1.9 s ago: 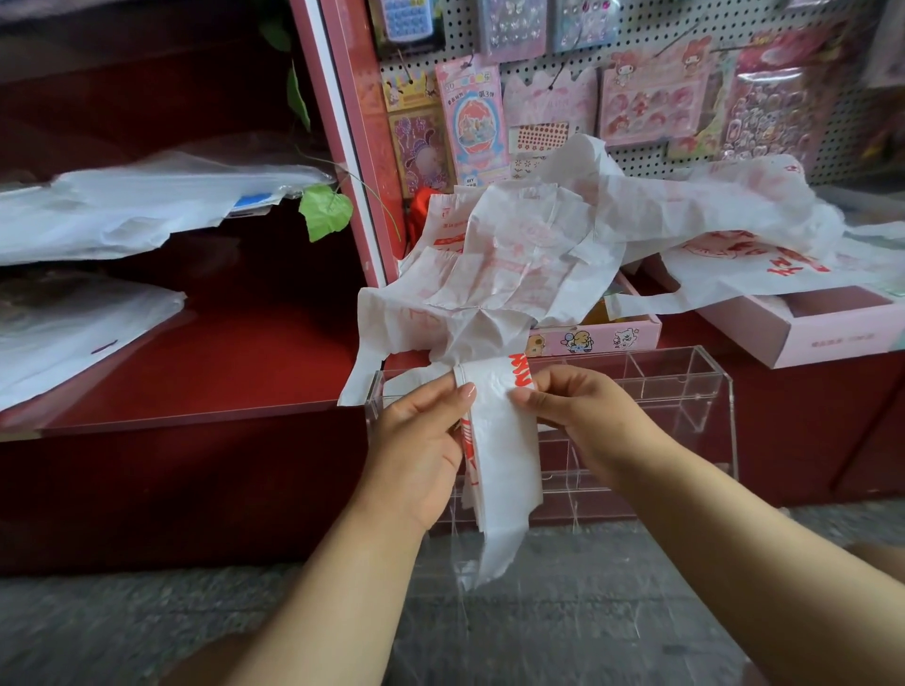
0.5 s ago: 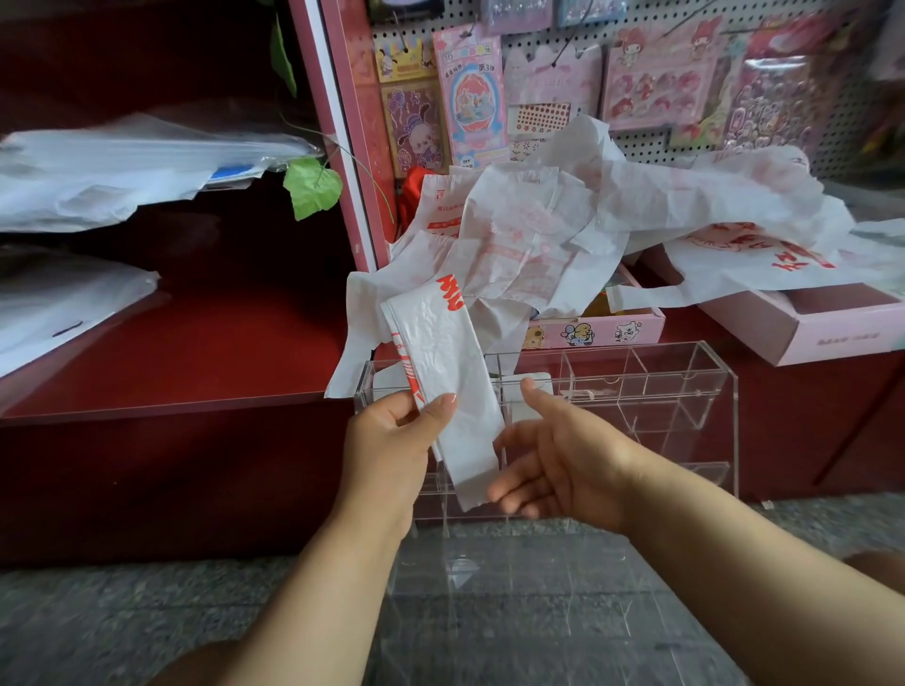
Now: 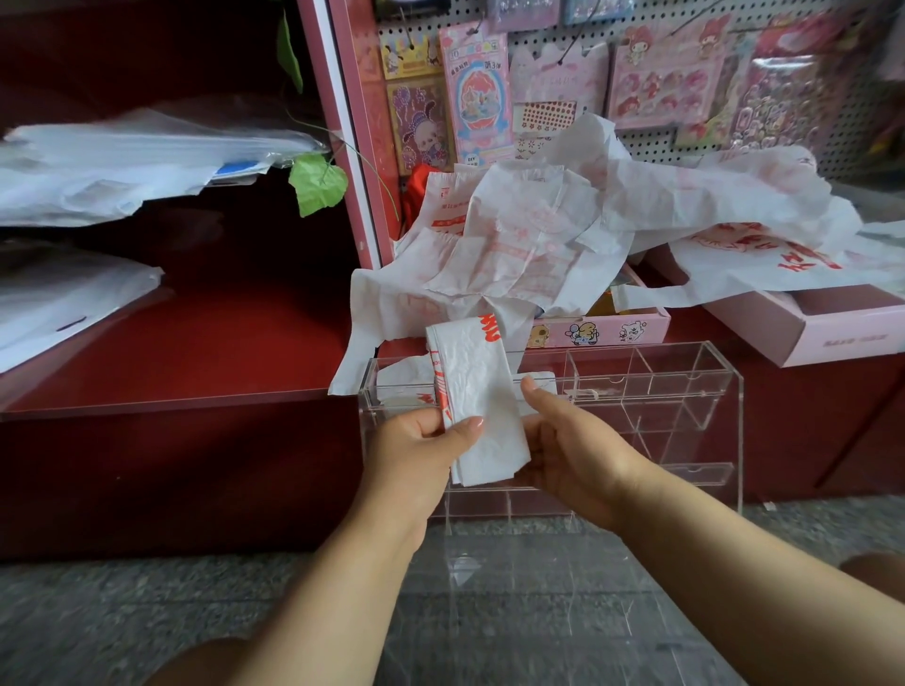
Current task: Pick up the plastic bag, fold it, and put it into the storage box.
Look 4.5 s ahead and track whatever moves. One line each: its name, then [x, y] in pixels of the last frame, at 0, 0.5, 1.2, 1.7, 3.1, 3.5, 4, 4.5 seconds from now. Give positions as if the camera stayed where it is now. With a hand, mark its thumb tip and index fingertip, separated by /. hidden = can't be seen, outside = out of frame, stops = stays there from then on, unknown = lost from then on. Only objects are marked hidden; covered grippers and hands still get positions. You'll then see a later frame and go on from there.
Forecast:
white plastic bag with red print: [478, 400] [487, 404] [488, 400] [495, 388] [519, 415] [509, 449] [534, 461] [547, 335]
left hand: [479, 419]/[481, 403] [488, 420]/[482, 410] [474, 418]/[479, 419] [477, 407]/[487, 399] [510, 419]/[467, 396] [488, 403]/[500, 414] [506, 417]/[504, 430] [522, 320]/[524, 324]
right hand: [515, 387]/[473, 439] [495, 435]/[485, 388] [488, 424]/[494, 409] [508, 408]/[500, 398] [523, 389]/[548, 390] [509, 414]/[509, 425] [531, 429]/[547, 441] [568, 315]/[567, 319]

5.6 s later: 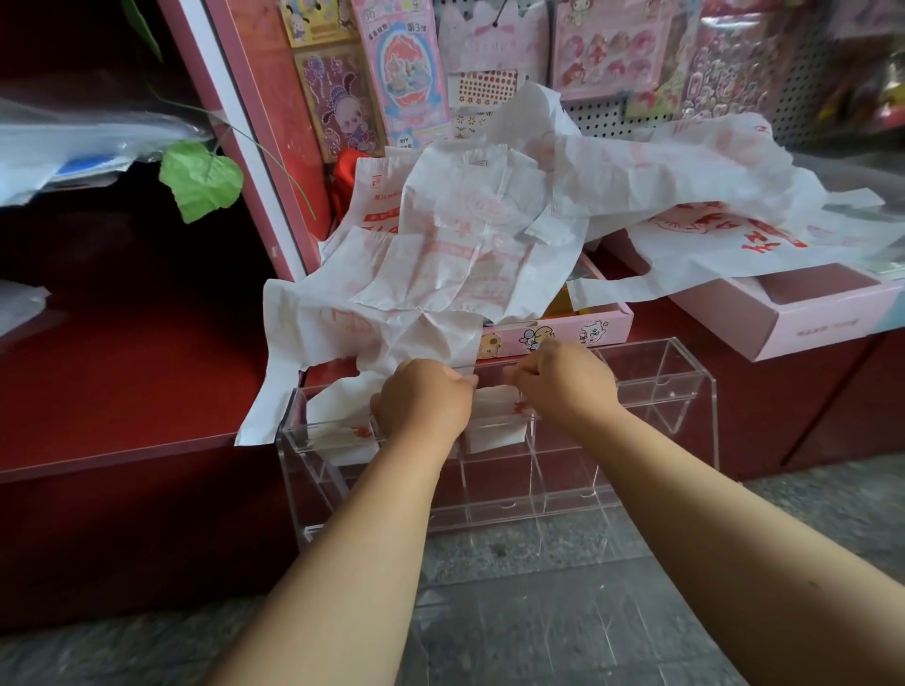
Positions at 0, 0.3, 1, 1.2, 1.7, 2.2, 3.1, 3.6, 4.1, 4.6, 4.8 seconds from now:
white plastic bag with faint red print: [467, 233] [467, 233] [490, 224] [478, 284] [455, 399] [445, 426] [430, 432] [424, 438] [407, 422] [409, 439] [411, 453]
left hand: [469, 370]/[462, 398] [450, 355]/[438, 401] [459, 228]/[466, 227] [420, 264]/[419, 263] [342, 438]/[344, 407] [334, 460]/[336, 431] [296, 457]/[301, 419] [268, 442]/[263, 401] [237, 430]/[226, 400] [209, 416]/[216, 418] [199, 413]/[208, 420]
right hand: [510, 363]/[542, 397] [519, 340]/[517, 378] [558, 317]/[543, 350] [568, 316]/[550, 347] [606, 347]/[595, 377] [549, 393]/[566, 373] [546, 403]/[534, 377] [556, 380]/[544, 331] [558, 360]/[558, 329] [573, 343]/[575, 364] [567, 341]/[562, 366]

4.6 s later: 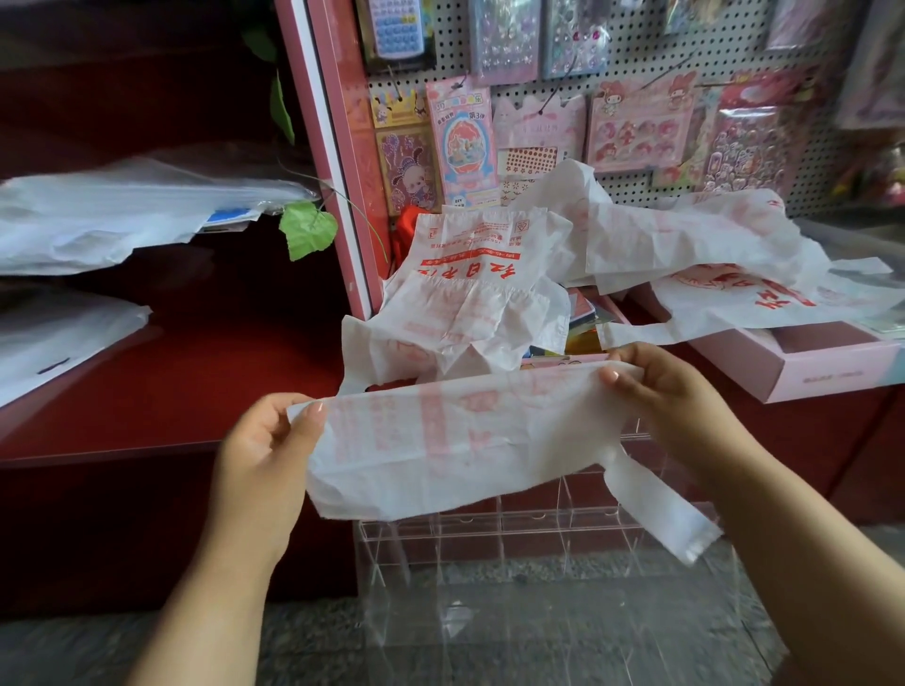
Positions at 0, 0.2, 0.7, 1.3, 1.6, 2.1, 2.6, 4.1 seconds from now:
white plastic bag with faint red print: [464, 438] [464, 452] [460, 461] [457, 439] [454, 445] [452, 444] [451, 438] [502, 499]
left hand: [319, 404]/[326, 405] [313, 401]/[319, 406] [314, 413]/[312, 396] [334, 438]/[338, 411] [329, 439]/[335, 419] [342, 459]/[343, 428] [332, 455]/[337, 428] [465, 344]/[474, 359]
right hand: [600, 368]/[602, 385] [595, 368]/[591, 388] [587, 387]/[594, 371] [579, 451]/[553, 406] [573, 446]/[562, 422] [571, 438]/[556, 418] [566, 433]/[565, 408] [493, 469]/[482, 471]

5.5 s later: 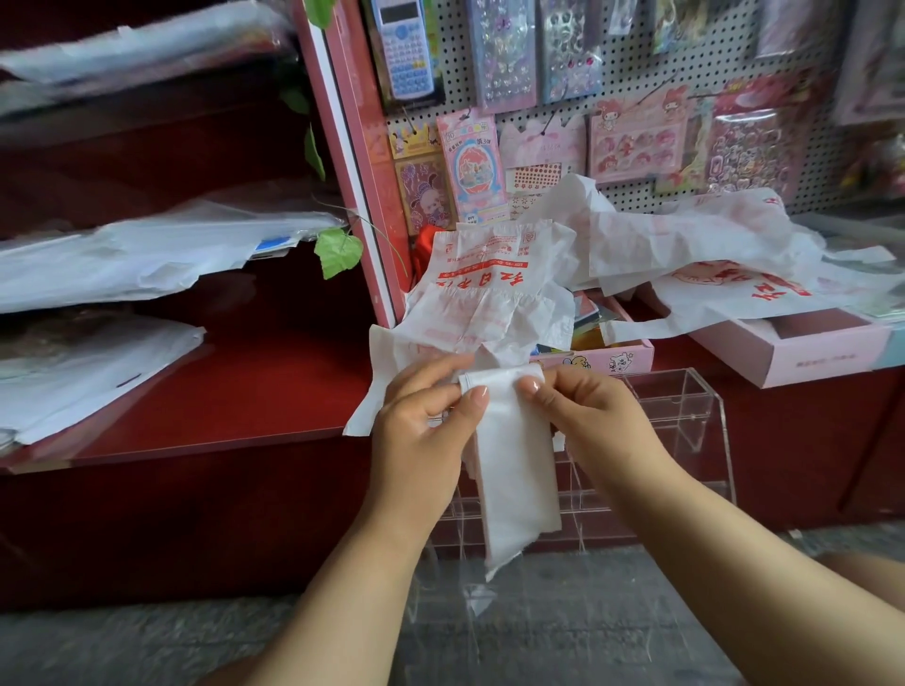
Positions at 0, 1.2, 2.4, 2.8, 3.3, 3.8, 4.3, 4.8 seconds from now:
white plastic bag with faint red print: [512, 455] [517, 453] [454, 406] [489, 438] [497, 432] [477, 447] [492, 426] [495, 433]
left hand: [488, 386]/[497, 391] [489, 399]/[502, 372] [456, 432]/[467, 423] [480, 455]/[492, 446] [486, 461]/[477, 447] [470, 456]/[473, 459] [482, 450]/[491, 446] [486, 449]/[490, 470]
right hand: [521, 375]/[522, 409] [513, 415]/[497, 415] [520, 421]/[498, 485] [525, 415]/[487, 461] [501, 459]/[507, 406] [488, 476]/[496, 427] [505, 444]/[500, 459] [503, 426]/[497, 441]

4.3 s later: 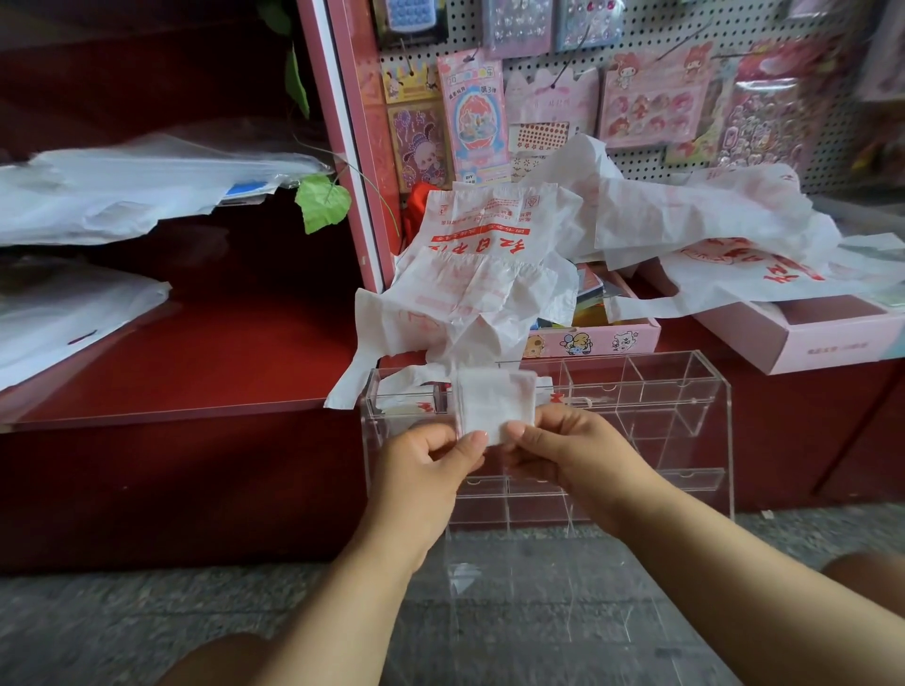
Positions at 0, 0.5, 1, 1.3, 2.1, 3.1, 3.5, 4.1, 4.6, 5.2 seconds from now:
white plastic bag with faint red print: [495, 406] [499, 415] [520, 433] [516, 461] [609, 324] [600, 394] [537, 405] [537, 405] [537, 405] hidden
white plastic bag with faint red print: [467, 297] [467, 297] [467, 297] [467, 297] [467, 297] [467, 297] [467, 297] [473, 299] [481, 299] [504, 369]
left hand: [482, 432]/[492, 428] [487, 431]/[491, 454] [521, 456]/[501, 451] [507, 427]/[504, 416] [595, 307]/[587, 312] [593, 364]/[574, 382] [578, 353]/[576, 362] [448, 370]/[457, 368] [370, 364]/[366, 365] [416, 407]/[445, 418]
right hand: [510, 427]/[500, 442] [512, 408]/[499, 422] [535, 401]/[539, 400] [516, 425]/[520, 413] [616, 310]/[619, 308] [610, 370]/[615, 381] [610, 354]/[644, 369] [504, 339]/[494, 330] [537, 319]/[520, 309] [562, 414]/[555, 411]

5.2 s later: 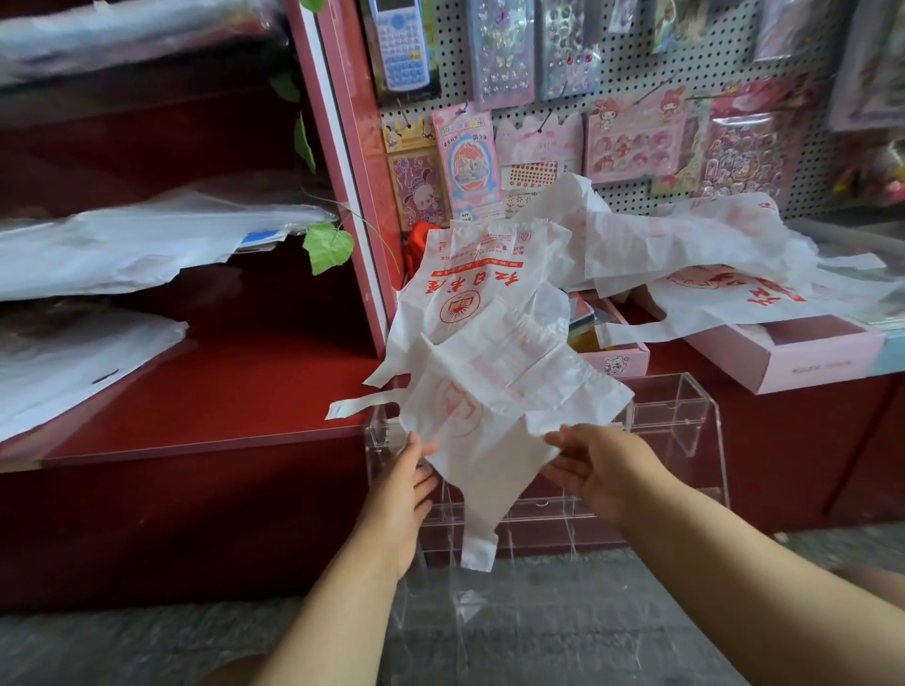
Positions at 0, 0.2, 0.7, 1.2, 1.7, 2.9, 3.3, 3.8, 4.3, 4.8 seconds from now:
white plastic bag with faint red print: [498, 396] [498, 411] [496, 454] [498, 441] [480, 444] [482, 452] [483, 445] [474, 447] [458, 436] [459, 434]
left hand: [416, 435]/[444, 445] [422, 437]/[434, 430] [414, 468]/[418, 441] [390, 443]/[390, 411] [361, 431]/[356, 395] [357, 411]/[346, 396] [376, 436]/[391, 435] [367, 460]/[377, 447] [359, 454]/[367, 437] [360, 458]/[364, 432]
right hand: [554, 438]/[547, 436] [548, 451]/[548, 469] [569, 415]/[577, 384] [571, 398]/[565, 364] [591, 392]/[584, 351] [589, 362]/[592, 365] [583, 379]/[587, 386] [572, 404]/[598, 385] [563, 429]/[549, 401] [553, 426]/[541, 397]

